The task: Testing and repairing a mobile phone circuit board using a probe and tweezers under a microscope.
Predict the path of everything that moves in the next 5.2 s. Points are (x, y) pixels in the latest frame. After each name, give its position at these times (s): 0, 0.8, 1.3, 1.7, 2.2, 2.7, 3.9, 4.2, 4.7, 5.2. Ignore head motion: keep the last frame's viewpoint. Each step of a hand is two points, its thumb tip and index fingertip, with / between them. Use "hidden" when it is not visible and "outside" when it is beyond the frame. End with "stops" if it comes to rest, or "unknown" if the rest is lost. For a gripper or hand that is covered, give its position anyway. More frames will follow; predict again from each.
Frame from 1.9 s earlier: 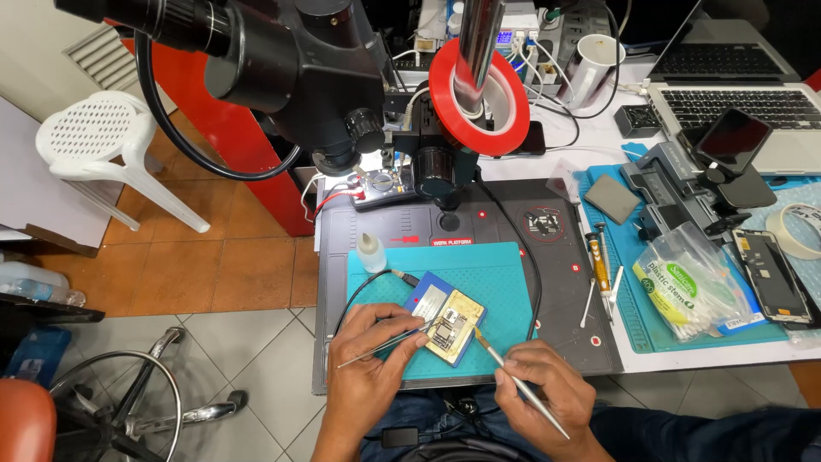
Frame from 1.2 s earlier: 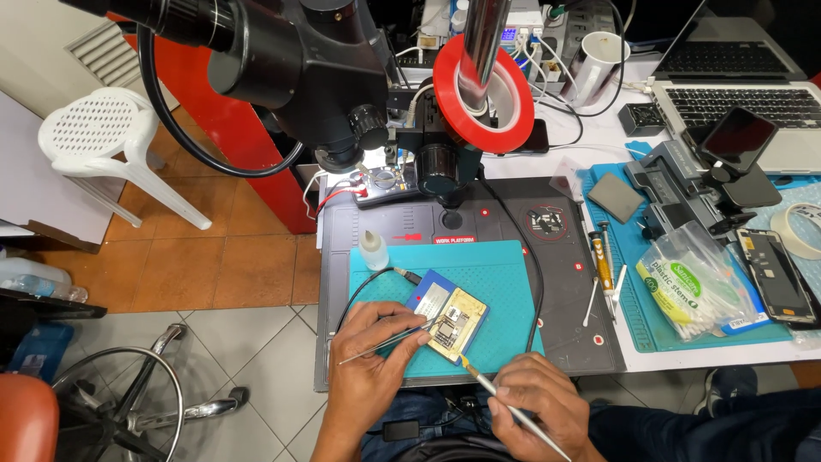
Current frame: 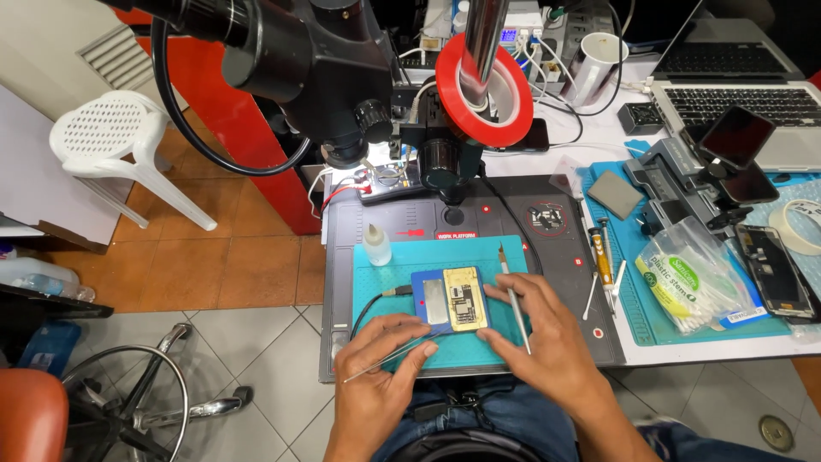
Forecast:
metal tweezers: (389, 358) (408, 322) (414, 322) (415, 321) (412, 323) (412, 323) (412, 312) stops
silver probe with gold tip: (516, 304) (528, 374) (525, 382) (523, 382) (515, 377) (512, 378) (528, 358) (530, 364) (547, 381) (550, 367)
left hand: (431, 344)/(430, 328) (445, 308)/(443, 295) (451, 310)/(447, 298) (451, 309)/(447, 297) (450, 311)/(446, 298) (449, 310)/(445, 299) (448, 299)/(447, 285) stops
right hand: (482, 334)/(496, 281) (507, 356)/(515, 347) (500, 361)/(510, 360) (499, 361)/(511, 364) (492, 360)/(498, 358) (490, 360)/(495, 363) (506, 350)/(506, 332) (506, 358)/(507, 338) (517, 355)/(519, 355) (516, 350)/(519, 339)

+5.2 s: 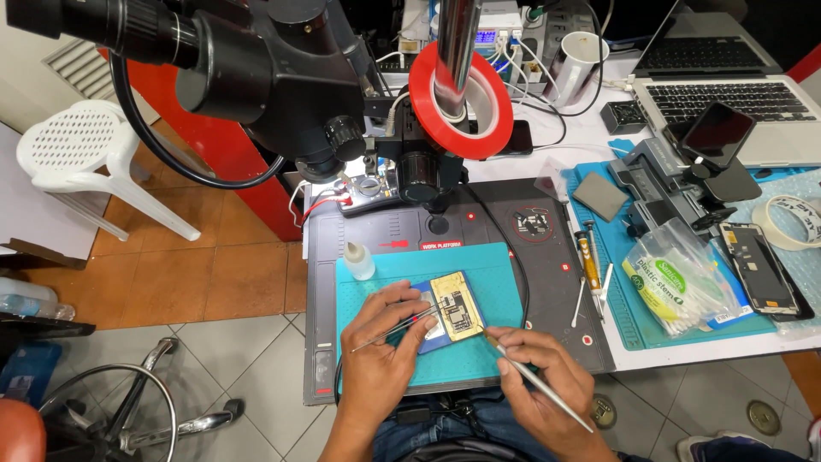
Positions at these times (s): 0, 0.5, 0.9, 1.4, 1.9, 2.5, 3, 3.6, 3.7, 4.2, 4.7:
silver probe with gold tip: (538, 382) (527, 388) (527, 389) (528, 390) (528, 392) (526, 390) (526, 389) (524, 393) (524, 393) (518, 397) (518, 397)
right hand: (503, 366)/(506, 353) (496, 366)/(503, 366) (495, 366)/(504, 365) (495, 367)/(504, 367) (495, 369)/(504, 368) (494, 365)/(502, 365) (492, 367)/(502, 366) (491, 371)/(504, 369) (491, 371)/(505, 369) (486, 380)/(497, 372) (487, 379)/(497, 373)

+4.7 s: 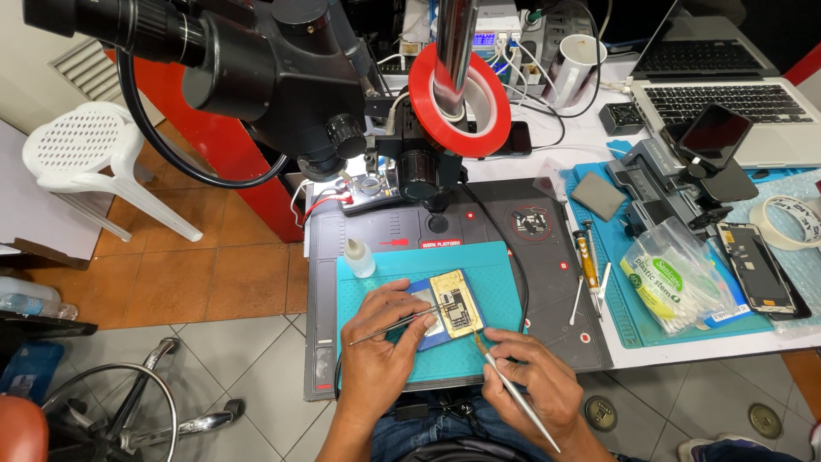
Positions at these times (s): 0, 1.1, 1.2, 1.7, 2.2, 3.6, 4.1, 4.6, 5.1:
metal tweezers: (394, 325) (392, 326) (393, 327) (376, 364) (385, 384) (389, 320) stops
silver probe with gold tip: (516, 393) (514, 375) (516, 373) (484, 353) (502, 301) (513, 347) (521, 355) (525, 370) (516, 365)
blue fixture with circuit board: (441, 309) (441, 309) (442, 309) (436, 327) (447, 304) stops
left hand: (431, 314)/(430, 307) (428, 313)/(427, 301) (428, 315)/(427, 304) (417, 356)/(416, 342) (433, 375)/(431, 357) (423, 309)/(423, 299) stops
right hand: (485, 375)/(495, 368) (486, 351)/(486, 333) (492, 350)/(489, 331) (427, 390)/(476, 304) (473, 343)/(479, 264) (475, 348)/(488, 309) (481, 345)/(495, 319) (495, 346)/(500, 330) (486, 342)/(490, 330)

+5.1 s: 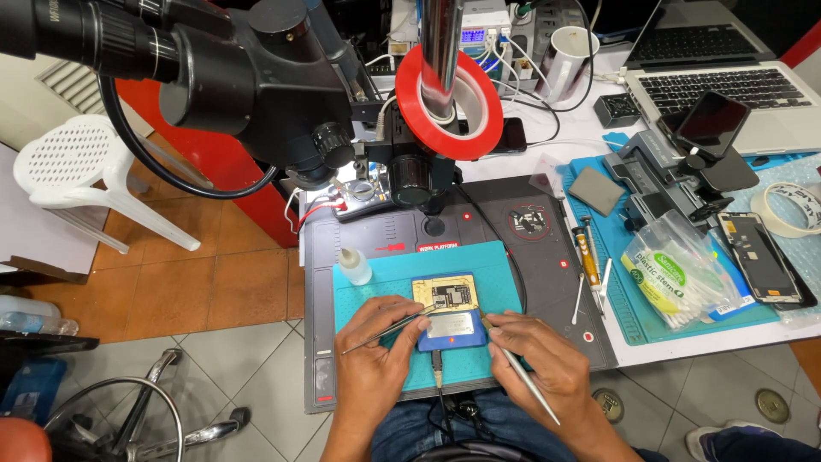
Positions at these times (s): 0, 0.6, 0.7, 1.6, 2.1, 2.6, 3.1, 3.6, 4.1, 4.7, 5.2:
metal tweezers: (389, 331) (386, 332) (386, 332) (386, 332) (386, 333) (385, 333) (388, 333) (383, 336) (366, 345) (374, 363) (389, 348)
left hand: (424, 318)/(421, 306) (423, 319)/(421, 307) (423, 318)/(421, 308) (424, 319)/(420, 307) (423, 319)/(420, 307) (423, 321)/(420, 308) (423, 320)/(423, 309) (421, 323)/(420, 310) (407, 325)/(405, 314) (414, 337)/(410, 322) (424, 333)/(421, 318)
right hand: (488, 348)/(491, 336) (485, 346)/(491, 336) (486, 346)/(490, 338) (485, 347)/(489, 339) (485, 347)/(489, 339) (485, 348)/(491, 338) (489, 346)/(489, 337) (494, 354)/(490, 341) (485, 360)/(489, 339) (468, 367)/(488, 337) (468, 367)/(487, 336)

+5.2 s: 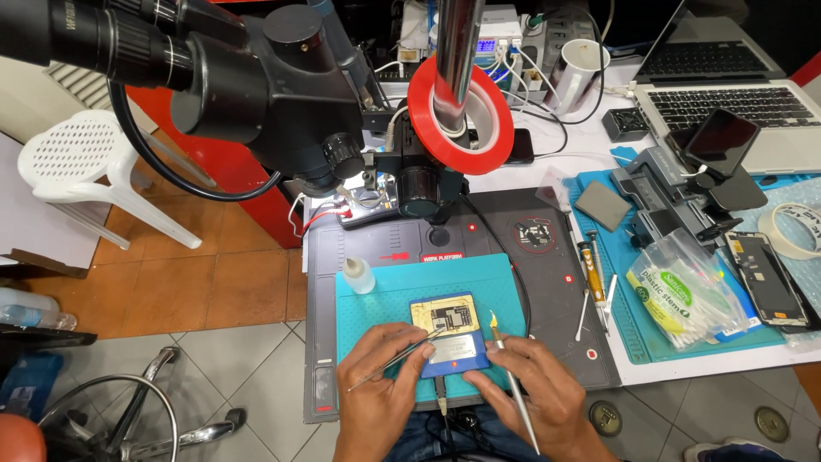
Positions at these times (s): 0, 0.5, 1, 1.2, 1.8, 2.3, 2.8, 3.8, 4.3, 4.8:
silver probe with gold tip: (516, 386) (518, 388) (522, 394) (520, 394) (517, 397) (517, 396) (522, 394) (529, 400) (522, 384) (522, 388)
right hand: (470, 382)/(490, 352) (472, 380)/(492, 352) (495, 367)/(504, 350) (491, 372)/(502, 353) (483, 371)/(489, 363) (484, 372)/(488, 359) (491, 373)/(495, 357) (498, 381)/(499, 361) (488, 367)/(492, 350) (494, 365)/(498, 347)

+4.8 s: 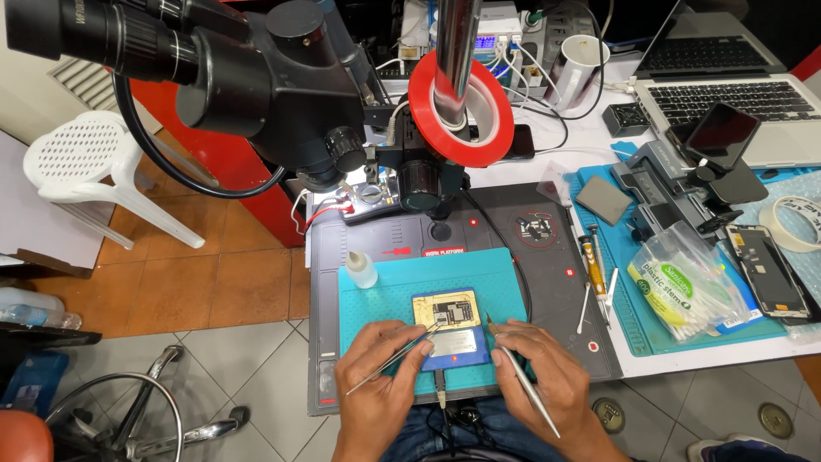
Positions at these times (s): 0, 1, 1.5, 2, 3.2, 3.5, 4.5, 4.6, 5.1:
right hand: (496, 357)/(499, 339) (492, 361)/(499, 344) (493, 365)/(499, 346) (493, 366)/(498, 347) (491, 366)/(497, 349) (492, 368)/(497, 347) (491, 368)/(493, 356) stops

